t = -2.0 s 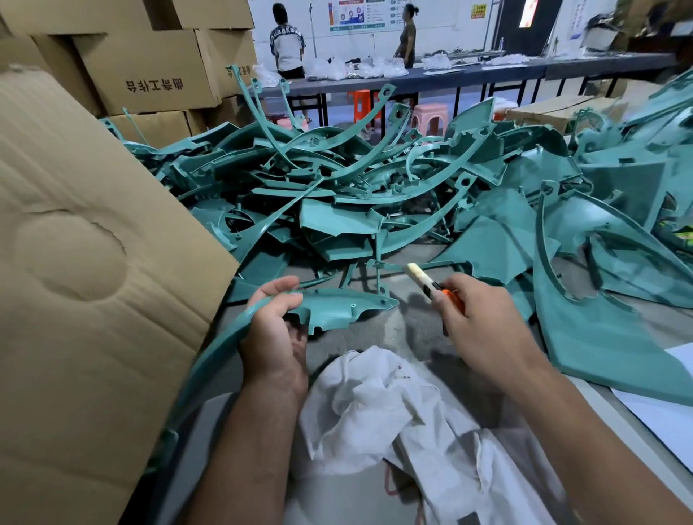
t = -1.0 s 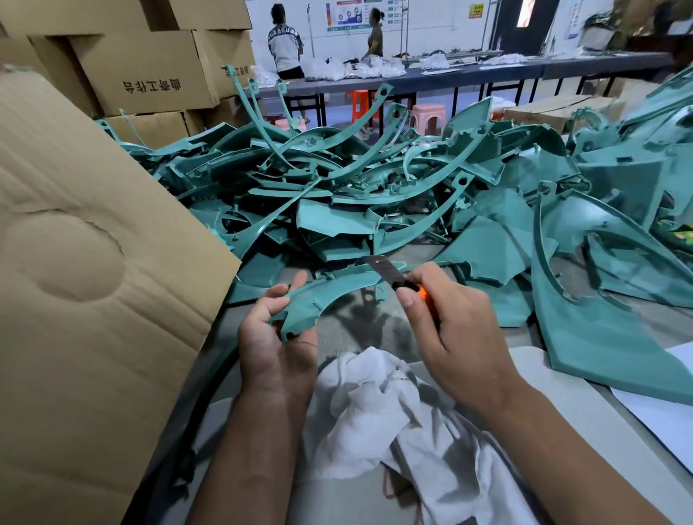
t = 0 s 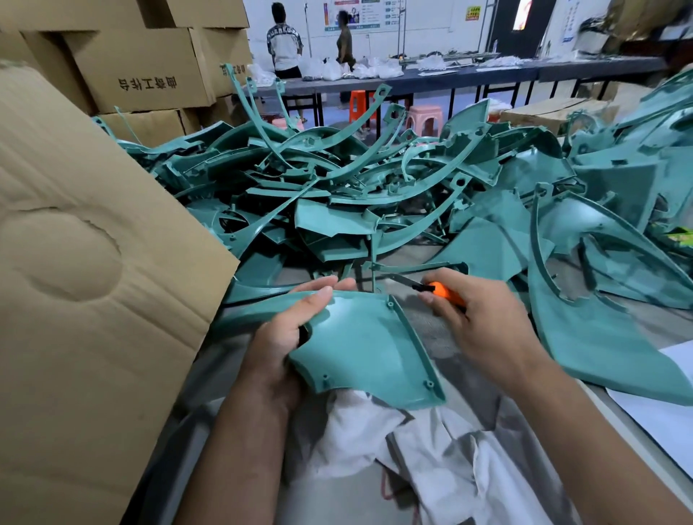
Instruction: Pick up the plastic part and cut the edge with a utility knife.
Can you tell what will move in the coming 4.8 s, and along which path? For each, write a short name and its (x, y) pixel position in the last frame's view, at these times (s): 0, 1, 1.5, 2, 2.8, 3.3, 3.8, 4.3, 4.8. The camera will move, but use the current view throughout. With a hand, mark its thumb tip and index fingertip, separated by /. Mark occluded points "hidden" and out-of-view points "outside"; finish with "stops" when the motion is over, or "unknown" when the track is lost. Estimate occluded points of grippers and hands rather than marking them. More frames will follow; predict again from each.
teal curved plastic part: (357, 344) hidden hidden (351, 333) (329, 320) (328, 314) (323, 313) (371, 325) (388, 334)
orange utility knife: (446, 293) (442, 302) (450, 296) (437, 317) (445, 318) (422, 319) (437, 329) (554, 341) (559, 341)
right hand: (418, 292)/(425, 296) (431, 269)/(449, 318) (427, 274)/(440, 317) (427, 278)/(455, 329) (413, 301)/(449, 340) (413, 286)/(440, 333) (430, 281)/(450, 333) (455, 298)/(469, 294) (412, 292)/(413, 323)

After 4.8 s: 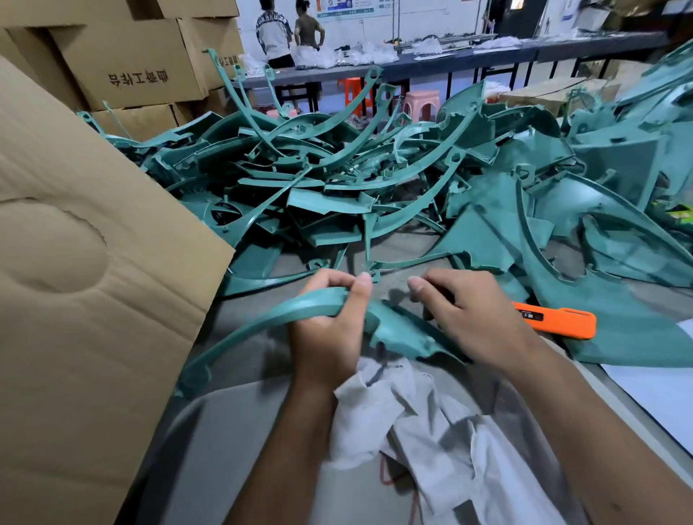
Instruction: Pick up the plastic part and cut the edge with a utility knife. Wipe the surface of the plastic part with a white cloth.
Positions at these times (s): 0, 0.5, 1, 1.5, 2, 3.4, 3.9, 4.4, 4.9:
teal curved plastic part: (384, 323) (414, 293) (414, 281) (420, 245) (383, 262) (331, 228) (399, 381) (418, 392) (442, 399)
white cloth: (422, 428) (422, 428) (422, 428) (422, 428) (422, 428) (428, 269) (426, 248) (404, 293) (425, 321)
left hand: (361, 274)/(356, 294) (403, 289)/(382, 294) (371, 293)/(367, 306) (365, 281)/(359, 262) (345, 277)/(340, 222) (291, 250)/(318, 245) (380, 351)/(378, 341) (393, 345)/(386, 296) (420, 363)/(401, 292)
right hand: (407, 278)/(409, 310) (420, 297)/(425, 290) (412, 268)/(439, 272) (455, 235)/(462, 262) (443, 240)/(389, 255) (434, 272)/(426, 247) (425, 272)/(425, 228) (391, 305)/(386, 286) (392, 324)/(430, 337)

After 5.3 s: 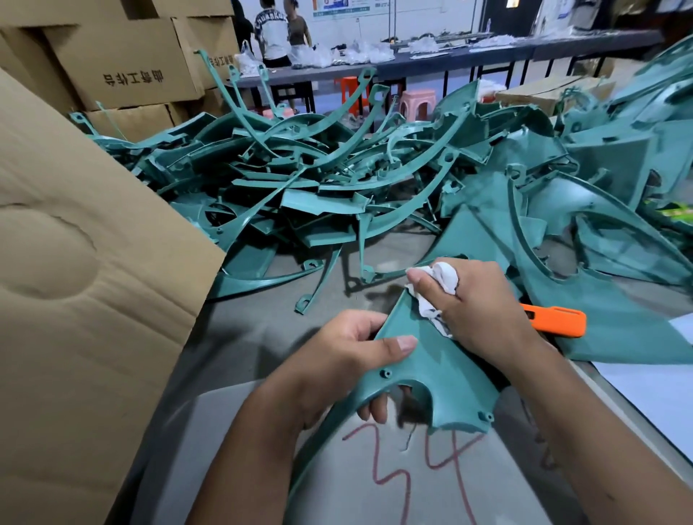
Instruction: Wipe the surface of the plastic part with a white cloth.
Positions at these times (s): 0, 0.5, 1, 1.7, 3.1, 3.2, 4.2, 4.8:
teal curved plastic part: (433, 363) (406, 310) (380, 282) (328, 258) (367, 270) (375, 248) (410, 260) (406, 305)
white cloth: (435, 290) (472, 262) (447, 266) (385, 294) (398, 283) (411, 273) (447, 259) (503, 248)
left hand: (414, 344)/(422, 354) (371, 304)/(375, 320) (358, 289)/(370, 293) (304, 274)/(319, 280) (353, 279)/(398, 282) (357, 281)/(395, 295) (400, 299)/(401, 256) (367, 287)/(371, 280)
right hand: (412, 266)/(443, 304) (472, 232)/(478, 280) (426, 259)/(417, 270) (377, 271)/(366, 299) (369, 291)/(374, 275) (385, 275)/(391, 268) (422, 240)/(423, 225) (508, 208)/(472, 220)

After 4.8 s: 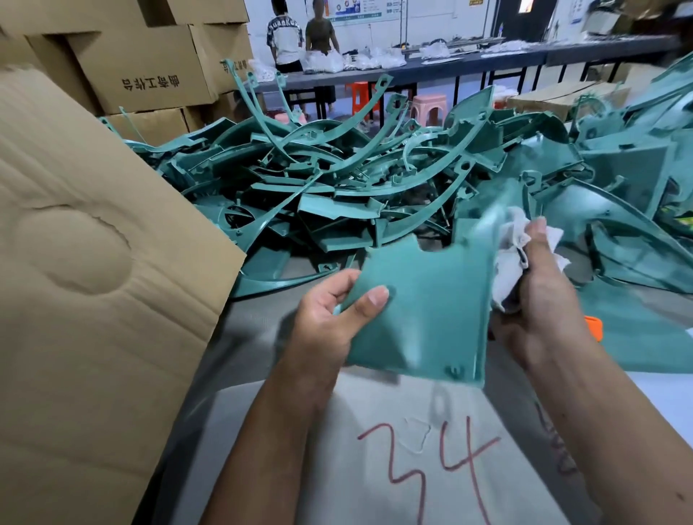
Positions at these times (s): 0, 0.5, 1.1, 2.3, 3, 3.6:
teal curved plastic part: (424, 308) (372, 270) (386, 329) (400, 339) (358, 286) (330, 220)
white cloth: (520, 254) (438, 278) (507, 253) (546, 261) (422, 289) (409, 298)
left hand: (386, 290)/(389, 284) (348, 267)/(353, 259) (351, 306)/(365, 288) (362, 307)/(377, 289) (338, 278)/(338, 266) (289, 237)/(293, 228)
right hand: (526, 215)/(489, 226) (423, 264)/(430, 289) (495, 230)/(473, 233) (543, 252)/(525, 248) (414, 266)/(415, 281) (402, 275)/(420, 285)

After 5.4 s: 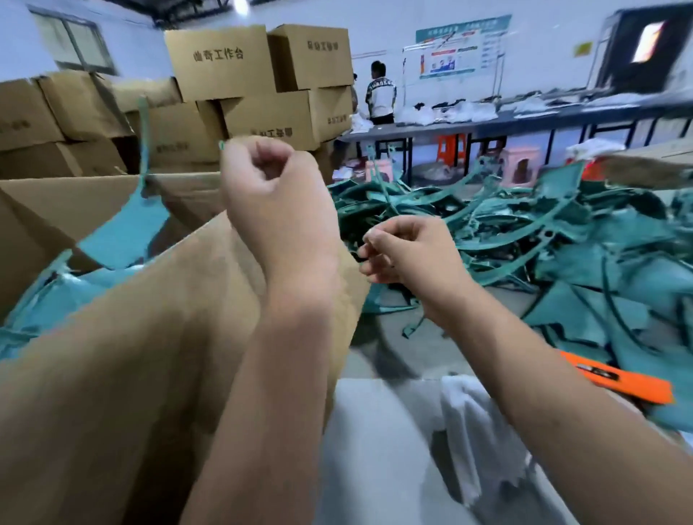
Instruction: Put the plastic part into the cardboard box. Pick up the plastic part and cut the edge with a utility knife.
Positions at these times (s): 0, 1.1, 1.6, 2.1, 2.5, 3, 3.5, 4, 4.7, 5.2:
orange utility knife: (601, 375) (601, 375) (601, 375) (601, 375) (601, 375) (601, 375) (546, 363) (553, 329) (546, 310) (578, 306)
teal curved plastic part: (568, 308) (568, 308) (575, 287) (533, 284) (538, 266) (464, 312) (439, 305) (442, 300) (479, 317) (453, 330)
left hand: (287, 171)/(282, 159) (484, 327)/(463, 340) (490, 314)/(491, 305) (441, 308)/(450, 311) (422, 303)/(441, 303) (456, 319)/(456, 305) (417, 310)/(422, 309) (417, 303)/(420, 322) (455, 319)/(453, 340) (447, 340)/(456, 349)
right hand: (376, 239)/(368, 247) (479, 353)/(483, 347) (531, 342)/(522, 292) (522, 328)/(525, 285) (562, 283)/(572, 270) (510, 316)/(528, 330) (531, 334)/(535, 336) (532, 328)/(555, 330) (535, 304)/(537, 307) (564, 296)/(565, 297)

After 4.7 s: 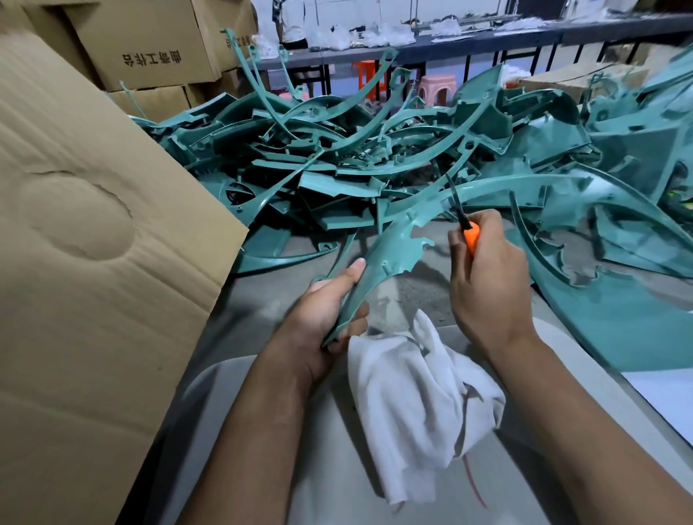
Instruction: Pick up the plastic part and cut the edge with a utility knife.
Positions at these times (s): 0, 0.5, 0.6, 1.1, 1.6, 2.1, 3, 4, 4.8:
orange utility knife: (471, 236) (510, 226) (537, 221) (521, 224) (443, 254) (517, 219) (453, 242) (490, 219) (453, 241)
teal curved plastic part: (388, 258) (357, 280) (354, 278) (374, 279) (379, 284) (364, 285) (363, 282) (372, 280) (356, 269)
left hand: (365, 263)/(364, 291) (358, 290)/(367, 301) (360, 292)/(367, 300) (366, 290)/(370, 310) (383, 296)/(395, 307) (365, 300)/(366, 307) (363, 306)/(373, 313) (367, 312)/(387, 318) (383, 306)/(385, 300)
right hand: (457, 231)/(460, 235) (491, 216)/(491, 218) (520, 215)/(525, 209) (507, 217)/(512, 215) (428, 260)/(437, 265) (508, 218)/(508, 228) (446, 248)/(443, 253) (478, 223)/(476, 234) (434, 241)/(433, 260)

